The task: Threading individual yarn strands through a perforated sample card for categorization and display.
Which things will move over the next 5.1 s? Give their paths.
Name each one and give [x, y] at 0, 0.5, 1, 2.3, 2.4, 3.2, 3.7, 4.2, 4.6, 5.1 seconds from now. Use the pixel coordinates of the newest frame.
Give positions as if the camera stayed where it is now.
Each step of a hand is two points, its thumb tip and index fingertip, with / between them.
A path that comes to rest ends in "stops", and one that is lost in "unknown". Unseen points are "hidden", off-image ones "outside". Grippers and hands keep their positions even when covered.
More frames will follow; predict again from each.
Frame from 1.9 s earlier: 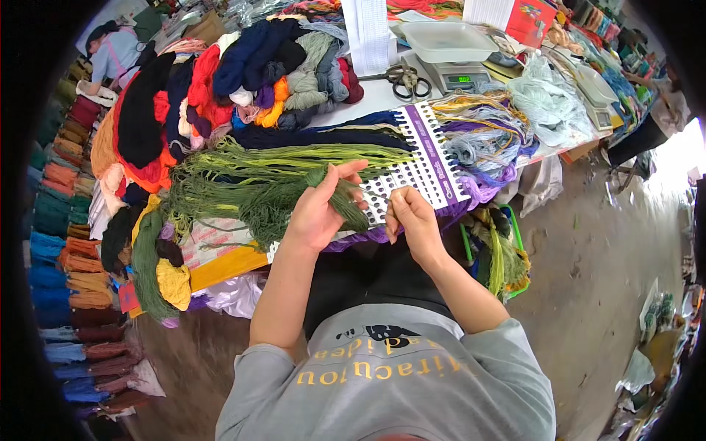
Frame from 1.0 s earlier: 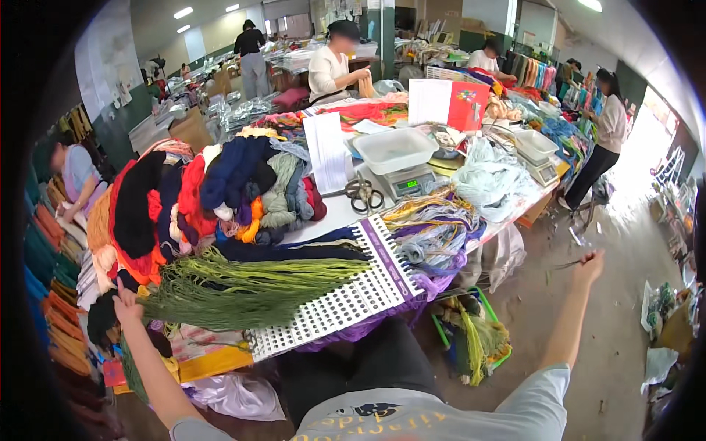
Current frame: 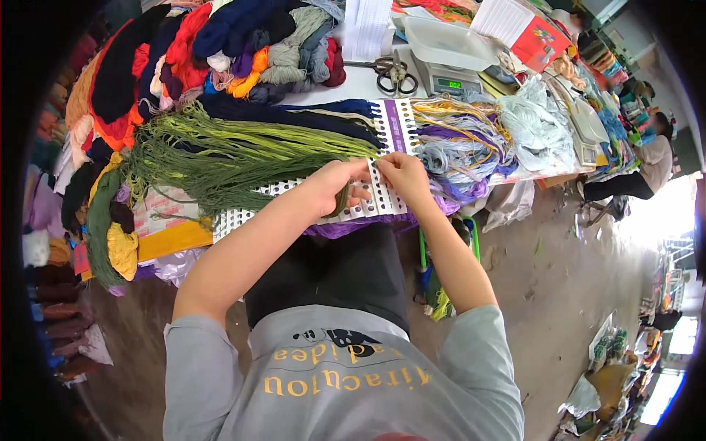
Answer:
dark green yarn bundle: [248, 185] [247, 176] [245, 179] [253, 184] [252, 185] [241, 180] [202, 179] [271, 179] [267, 176] [273, 165]
green yarn strand: [373, 160] [367, 161] [355, 165] hidden hidden hidden hidden hidden hidden hidden
green yarn strand: hidden hidden hidden [353, 202] [353, 201] [354, 199] [565, 240] [384, 163] stops
left hand: [364, 160]/[371, 171] [345, 143]/[347, 147] [338, 151]/[336, 161] [320, 152]/[356, 159] [323, 153]/[357, 162] [313, 157]/[334, 195] [97, 153]/[111, 130] [370, 155]/[382, 170] [378, 162]/[379, 169] [374, 162]/[385, 152]
right hand: [383, 164]/[380, 166] [380, 168]/[384, 170] [369, 177]/[380, 168] [373, 186]/[364, 199] [374, 186]/[365, 198] [376, 208]/[376, 207] [614, 227]/[609, 225] [393, 163]/[391, 168] [387, 162]/[387, 166] [396, 163]/[394, 167]

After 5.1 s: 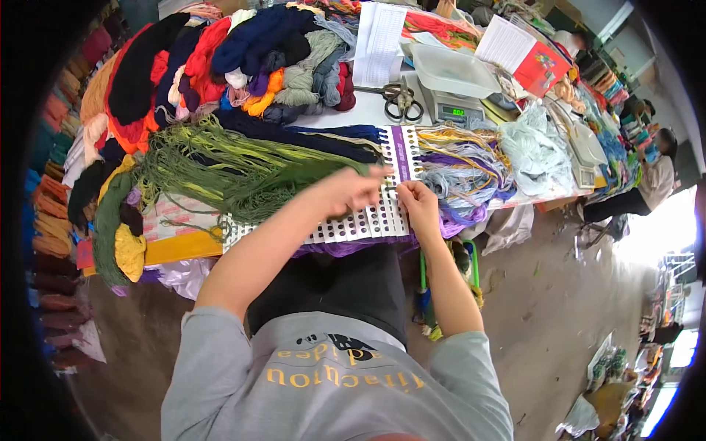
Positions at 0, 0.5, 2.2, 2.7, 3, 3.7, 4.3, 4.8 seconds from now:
dark green yarn bundle: [285, 184] [247, 186] [269, 196] [259, 193] [282, 192] [293, 158] [244, 182] [300, 211]
green yarn strand: [388, 187] [294, 155] hidden hidden hidden hidden hidden hidden
green yarn strand: hidden hidden [504, 229] [407, 182] [398, 183] [385, 181] [303, 150] hidden
left hand: [379, 186]/[390, 176] [216, 118]/[218, 121] [200, 148]/[198, 165] [349, 160]/[368, 174] [390, 182]/[395, 190] [365, 145]/[380, 138] [219, 103]/[223, 105] [220, 143]/[266, 167]
right hand: [400, 187]/[398, 190] [380, 197]/[389, 191] [560, 230]/[553, 225] [432, 191]/[430, 185] [406, 187]/[405, 188] [402, 189]/[405, 189] [393, 195]/[401, 188] [336, 252]/[321, 267]

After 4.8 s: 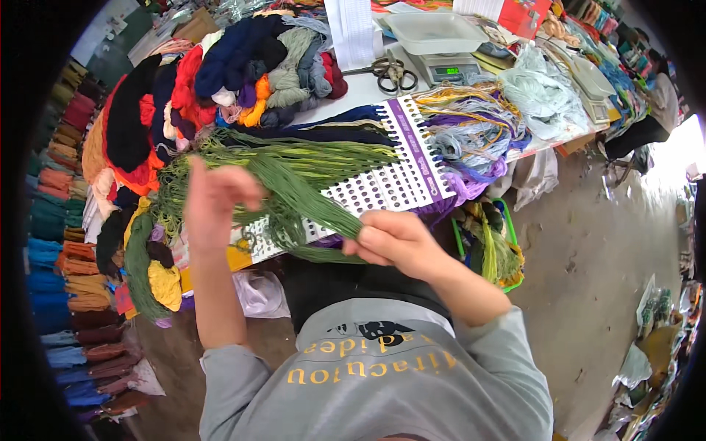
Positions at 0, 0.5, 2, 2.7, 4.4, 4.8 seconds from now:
dark green yarn bundle: [309, 204] [268, 280] [500, 294] [540, 241] [508, 249] [502, 248]
left hand: [216, 160]/[267, 170] [208, 354]/[226, 362] [326, 249]/[325, 225] [308, 226]/[304, 201] [152, 194]/[154, 194] [166, 197]/[169, 197]
right hand: [352, 236]/[342, 254] [388, 261]/[385, 256] [660, 255]/[659, 246] [614, 206]/[602, 191] [571, 203]/[554, 194] [571, 204]/[554, 194]

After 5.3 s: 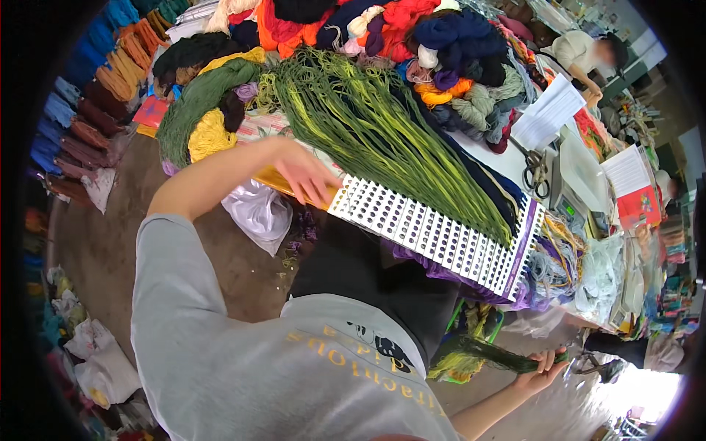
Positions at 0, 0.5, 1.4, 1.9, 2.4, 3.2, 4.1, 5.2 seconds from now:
dark green yarn bundle: [505, 357] [503, 358] [498, 359] [465, 311] [414, 292] [487, 389] hidden hidden
thick green yarn skein: [193, 105] [193, 105] [193, 105] [190, 92] [392, 279] [496, 391] hidden [482, 340]
left hand: [321, 180]/[336, 185] [293, 75]/[292, 72] [274, 38]/[267, 42] [208, 82]/[192, 75] [351, 286]/[357, 249] [430, 322]/[445, 316] [284, 188]/[288, 193] [287, 191]/[294, 203]
right hand: [567, 363]/[564, 349] [566, 365]/[563, 351] [566, 375]/[564, 357] [466, 325]/[466, 312] [419, 290]/[415, 268] [526, 416]/[533, 404] [476, 288]/[474, 282] [469, 311]/[475, 306]

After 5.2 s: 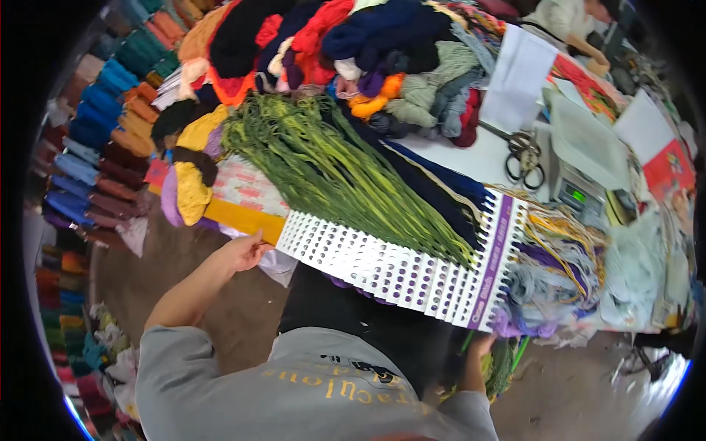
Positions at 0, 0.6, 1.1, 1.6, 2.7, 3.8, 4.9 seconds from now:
dark brown yarn skein: [196, 162] [194, 159] [153, 158] [218, 322] [256, 277] [206, 297] [260, 288]
left hand: [261, 230]/[271, 239] [223, 170]/[214, 164] [139, 155]/[140, 149] [211, 271]/[216, 257] [291, 290]/[288, 259] [175, 238]/[188, 213] [185, 239]/[192, 226]
right hand: [483, 328]/[492, 322] [458, 361]/[468, 357] [453, 351]/[455, 344] [253, 332]/[252, 302] [306, 295]/[312, 282] [313, 312]/[306, 321] [436, 310]/[432, 331]

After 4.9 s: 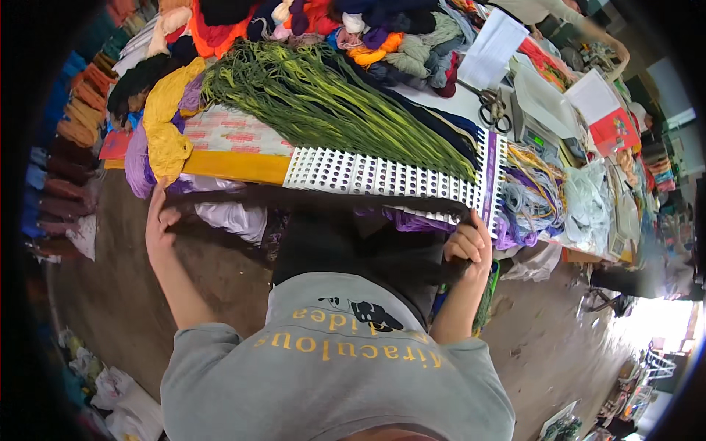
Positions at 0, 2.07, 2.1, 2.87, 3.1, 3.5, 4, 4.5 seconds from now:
dark brown yarn skein: [318, 201] [279, 221] [282, 218] [320, 227] stops
left hand: [168, 195]/[174, 181] [229, 181]/[254, 171] [249, 186]/[271, 178] [332, 210]/[358, 210] [336, 212]/[359, 211] [331, 207]/[359, 210] [314, 188]/[343, 194] [316, 192]/[351, 200]
right hand: [465, 215]/[470, 229] [351, 232]/[344, 220] [347, 233]/[340, 222] [340, 232]/[337, 235] [339, 233]/[338, 235] [344, 231]/[343, 233] [365, 225]/[359, 234] [362, 225]/[353, 229]

